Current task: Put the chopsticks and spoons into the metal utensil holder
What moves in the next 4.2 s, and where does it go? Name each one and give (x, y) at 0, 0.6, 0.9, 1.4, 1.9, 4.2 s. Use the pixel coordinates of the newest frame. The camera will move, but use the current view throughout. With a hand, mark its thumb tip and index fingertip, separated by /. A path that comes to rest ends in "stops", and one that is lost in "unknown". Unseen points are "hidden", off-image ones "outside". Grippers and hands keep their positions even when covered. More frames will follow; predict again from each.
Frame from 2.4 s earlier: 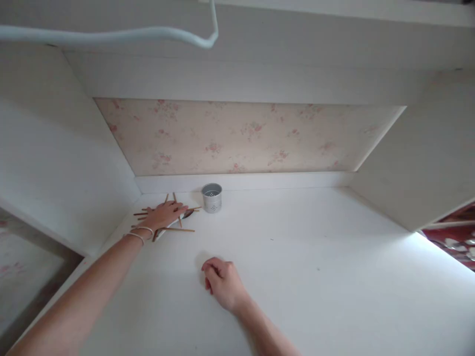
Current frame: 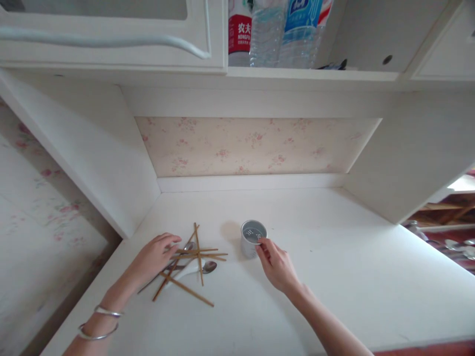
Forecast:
dark wooden chopstick: (197, 250) (201, 249) (201, 250) (213, 212) (249, 209) (245, 217)
wooden chopstick: (199, 254) (199, 254) (199, 254) (199, 254) (199, 254) (197, 230)
left hand: (178, 245)/(182, 242) (188, 252)/(188, 253) (192, 251)/(189, 254) (210, 219)/(209, 219) (253, 208)/(251, 210) (252, 259)/(254, 246)
right hand: (259, 247)/(256, 244) (275, 244)/(276, 237) (272, 243)/(271, 238) (256, 253)/(268, 229) (251, 257)/(258, 233) (198, 236)/(193, 236)

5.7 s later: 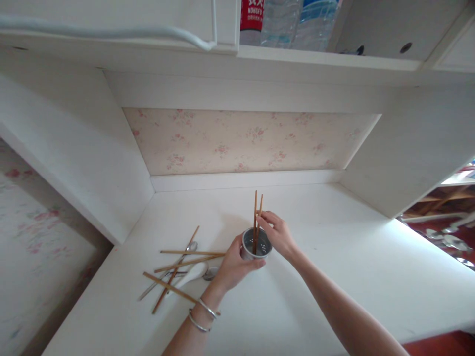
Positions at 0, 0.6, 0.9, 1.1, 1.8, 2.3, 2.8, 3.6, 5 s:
wooden chopstick: (190, 262) (190, 262) (190, 262) (190, 262) (205, 259) (196, 257) (198, 249) (250, 216) hidden
left hand: (265, 263)/(254, 236) (265, 263)/(253, 235) (265, 263)/(254, 234) (267, 264)/(257, 234) (214, 256)/(214, 254) (205, 256)/(205, 263) (205, 249)/(205, 254) (261, 218)/(257, 219) unknown
right hand: (258, 216)/(254, 219) (257, 216)/(252, 220) (261, 218)/(255, 215) (267, 235)/(261, 220) (261, 252)/(260, 227) (261, 251)/(260, 227) (261, 250)/(260, 226) (264, 252)/(261, 226) (220, 258)/(218, 261)

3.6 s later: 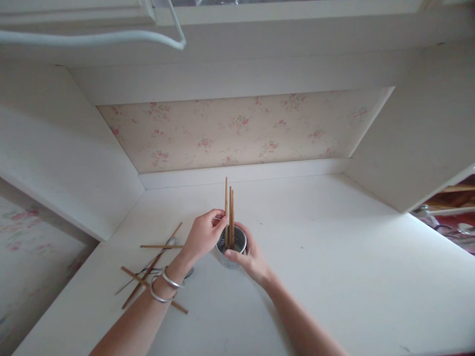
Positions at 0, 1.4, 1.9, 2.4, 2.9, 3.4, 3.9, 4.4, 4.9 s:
wooden chopstick: (171, 246) (171, 246) (173, 245) (204, 234) (252, 211) (244, 220) stops
right hand: (227, 253)/(232, 225) (178, 259)/(179, 261) (173, 250)/(172, 253) (181, 215)/(179, 206) (241, 211)/(244, 206) (234, 221)/(236, 219) (228, 256)/(236, 227) (230, 254)/(238, 227) (231, 254)/(239, 228)

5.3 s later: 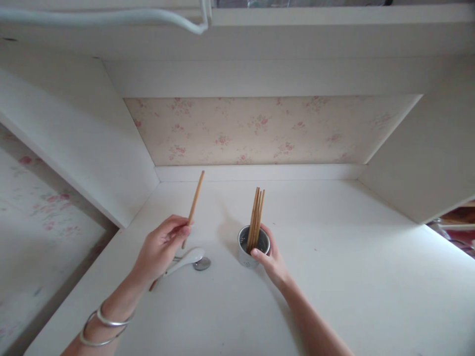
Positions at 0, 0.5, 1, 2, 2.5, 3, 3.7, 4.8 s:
wooden chopstick: (193, 209) (243, 202) (251, 218) hidden hidden hidden hidden hidden
wooden chopstick: (157, 279) (157, 279) (157, 279) (157, 279) (164, 252) (169, 247) (188, 227) (255, 222)
left hand: (190, 229)/(192, 228) (248, 211)/(248, 211) (251, 225)/(251, 221) unknown
right hand: (251, 250)/(256, 225) (251, 251)/(255, 224) (253, 252)/(255, 223) (210, 242)/(208, 239) (166, 254)/(173, 251) (173, 241)/(182, 236) (200, 223)/(199, 217) (259, 230)/(256, 232)

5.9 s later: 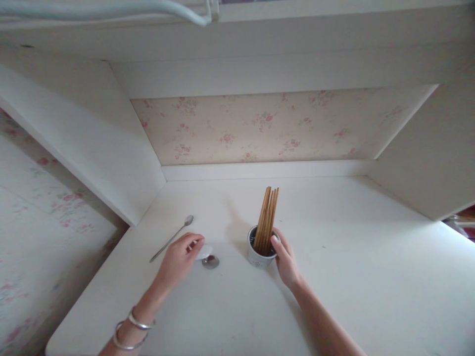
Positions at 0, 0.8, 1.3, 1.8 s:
long thin metal spoon: (173, 237) (174, 205) (252, 213) (257, 228)
left hand: (203, 239)/(205, 241) (184, 205)/(181, 205) (253, 203)/(252, 205) (260, 225)/(262, 225)

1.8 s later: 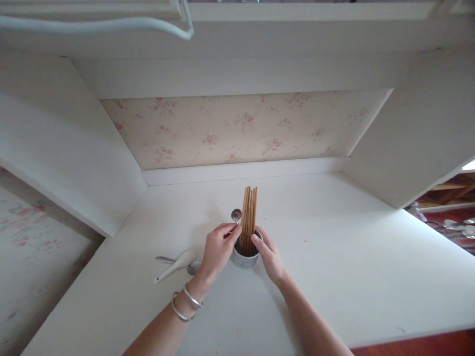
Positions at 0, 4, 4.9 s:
metal utensil holder: (246, 248) (234, 244) (238, 245)
long thin metal spoon: (238, 229) (226, 225) (229, 227)
large metal spoon: (183, 265) (246, 228) (249, 225)
left hand: (241, 226)/(244, 225) (243, 255)/(236, 230) (246, 255)/(237, 228)
right hand: (253, 235)/(246, 226) (252, 231)/(243, 219) (249, 222)/(261, 218)

